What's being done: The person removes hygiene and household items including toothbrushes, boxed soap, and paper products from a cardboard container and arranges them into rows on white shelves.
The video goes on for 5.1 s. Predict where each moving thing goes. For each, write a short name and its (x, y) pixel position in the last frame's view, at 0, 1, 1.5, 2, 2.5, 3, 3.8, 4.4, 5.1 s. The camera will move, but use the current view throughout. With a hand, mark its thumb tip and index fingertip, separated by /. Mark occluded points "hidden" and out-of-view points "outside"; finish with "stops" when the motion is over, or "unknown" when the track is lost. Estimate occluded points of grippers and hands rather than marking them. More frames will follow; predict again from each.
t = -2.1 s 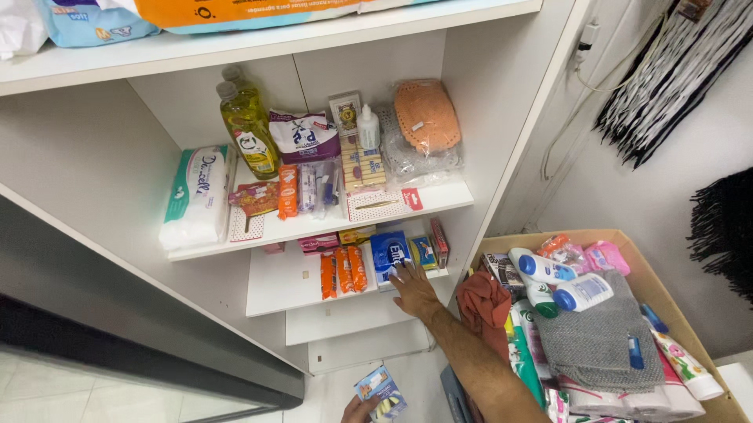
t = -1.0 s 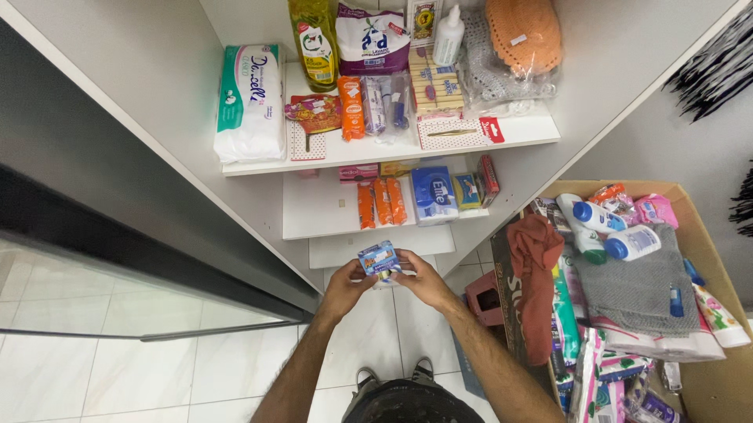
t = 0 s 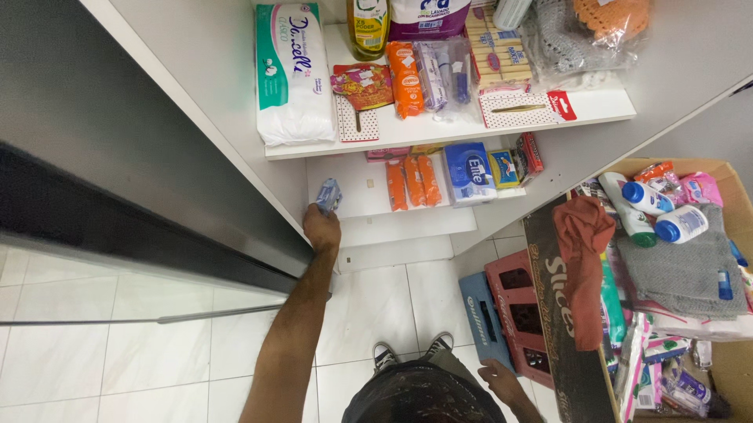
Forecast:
small blue printed box: (328, 195) (311, 203) (306, 196) stops
left hand: (328, 211)/(324, 211) (348, 233)/(347, 222) (312, 217)/(320, 208) (329, 220)/(337, 200) (440, 265)/(441, 250) (570, 331)/(571, 298) (677, 412)/(673, 394) (644, 414)/(645, 401) (645, 413)/(645, 401)

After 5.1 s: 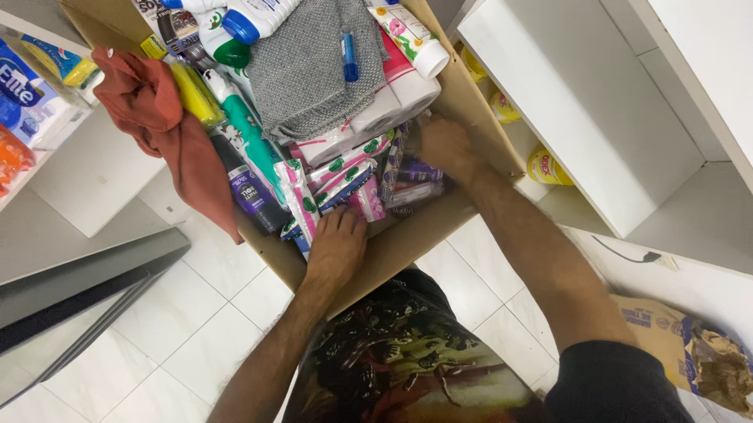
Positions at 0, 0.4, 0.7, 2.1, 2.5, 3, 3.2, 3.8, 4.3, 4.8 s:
small blue tube: (349, 56) (349, 56) (349, 56) (324, 61) (300, 143) (314, 177) (320, 185) (256, 198) (141, 316) (43, 383)
small blue tube: outside outside outside outside outside (358, 22) (349, 35) (303, 98) (162, 283) (59, 360)
long pink, white and green toothbrush pack: (301, 202) (294, 192) (298, 202) (289, 260) stops
left hand: (362, 235)/(361, 224) (345, 227)/(344, 211) (326, 213)/(324, 191) (354, 190)/(347, 169) (308, 136)/(317, 124) (321, 170)/(323, 163) (337, 181)/(348, 173) (279, 196)/(281, 185) (168, 317)/(167, 312) (68, 379)/(71, 375)
right hand: (419, 152)/(422, 132) (413, 136)/(413, 108) (406, 146)/(407, 129) (334, 83)/(342, 62) (330, 82)/(327, 70) outside outside (294, 93)/(275, 73) (133, 325)/(106, 321) (39, 410)/outside

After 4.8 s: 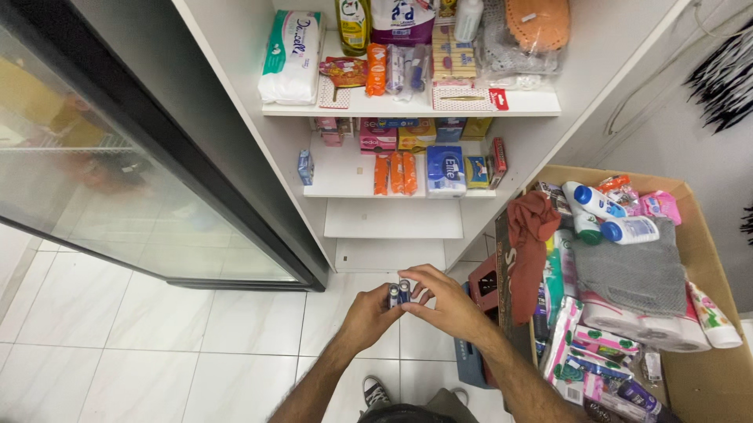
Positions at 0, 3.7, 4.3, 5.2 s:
small blue tube: (394, 295) (353, 154) stops
small blue tube: (405, 291) (353, 166) stops
left hand: (407, 306)/(402, 305) (361, 189)/(346, 177) (435, 288)/(444, 282) (537, 372)/(541, 351)

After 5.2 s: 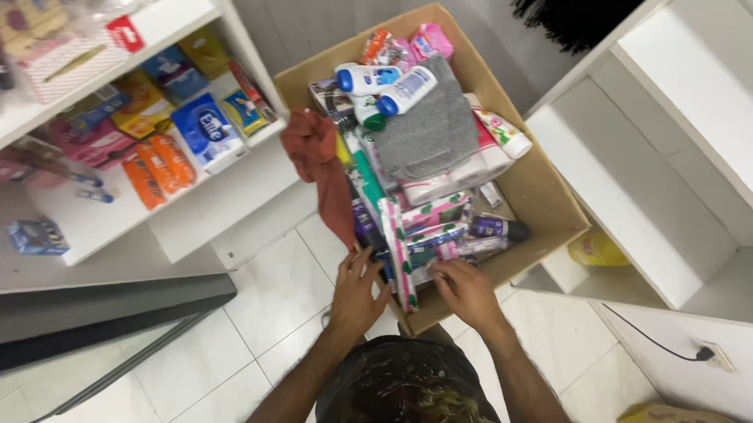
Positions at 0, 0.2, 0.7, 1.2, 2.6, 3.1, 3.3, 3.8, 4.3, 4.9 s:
folded gray woven cloth: (424, 132) (424, 132) (424, 132) (424, 132) (424, 132) (417, 127) (417, 127) (432, 147) (449, 172) (556, 190)
white bottle with blue cap and text label: (407, 90) (407, 90) (407, 90) (407, 90) (407, 90) (407, 90) (408, 88) (398, 106) (398, 121) (401, 140)
left hand: (391, 289)/(386, 267) (391, 279)/(386, 259) (381, 285)/(387, 263) (380, 294)/(391, 283) (386, 280)/(375, 267) (398, 163)/(385, 141) (403, 114)/(386, 82) (384, 121)/(383, 99) (384, 140)/(392, 116) (450, 171)/(448, 179)
right hand: (438, 278)/(431, 269) (454, 275)/(446, 268) (453, 299)/(451, 298) (451, 298)/(449, 297) (457, 139)/(464, 119) (429, 142)/(447, 112) (433, 144)/(449, 113) (446, 168)/(460, 132) (467, 206)/(484, 166) (575, 212)/(604, 173)

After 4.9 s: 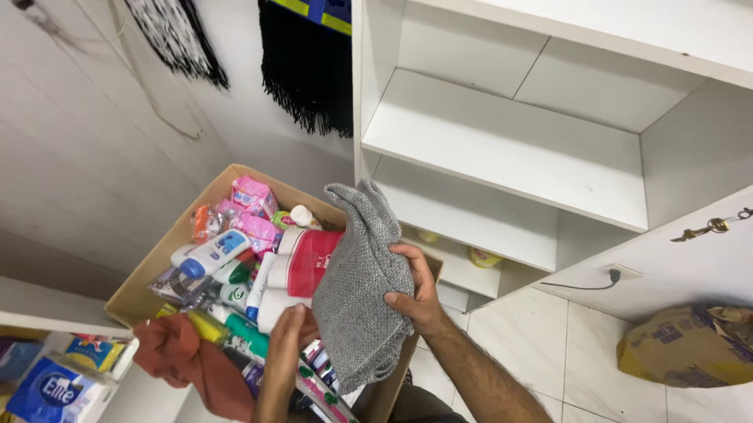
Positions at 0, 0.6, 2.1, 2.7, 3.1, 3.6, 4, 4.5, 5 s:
folded gray woven cloth: (362, 288) (418, 223) (429, 120) stops
red and white toilet paper pack: (300, 273) (300, 273) (300, 273) (300, 273) (302, 285) (312, 281) (339, 255) (542, 192) (714, 159)
left hand: (297, 304)/(306, 305) (405, 221)/(392, 196) (378, 191)/(371, 181) (259, 332)/(248, 327) (291, 317)/(258, 319) (311, 319)/(281, 322) (339, 335)/(248, 305) (526, 280)/(485, 232) (669, 222)/(621, 152)
right hand: (385, 297)/(390, 253) (466, 201)/(448, 197) (389, 188)/(389, 166) (335, 301)/(330, 278) (332, 316)/(336, 277) (332, 296)/(359, 276) (382, 301)/(396, 274) (534, 265)/(533, 248) (648, 231)/(660, 212)

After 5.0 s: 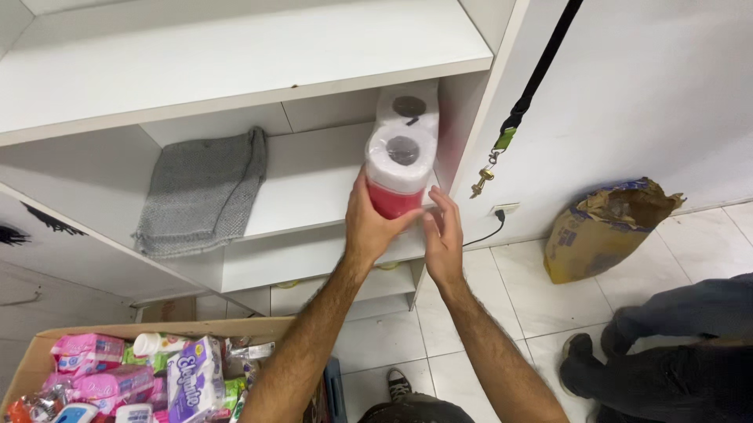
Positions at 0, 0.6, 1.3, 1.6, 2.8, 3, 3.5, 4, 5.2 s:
red and white toilet paper pack: (402, 150) (417, 130) (360, 220) hidden hidden hidden hidden hidden hidden
left hand: (421, 209)/(358, 162) (429, 179)/(387, 130) (244, 420)/(216, 404) outside outside outside outside outside outside
right hand: (425, 214)/(429, 192) (424, 182)/(425, 161) (259, 383)/(244, 378) outside outside (236, 416)/(223, 419) outside outside (182, 404)/(205, 385)

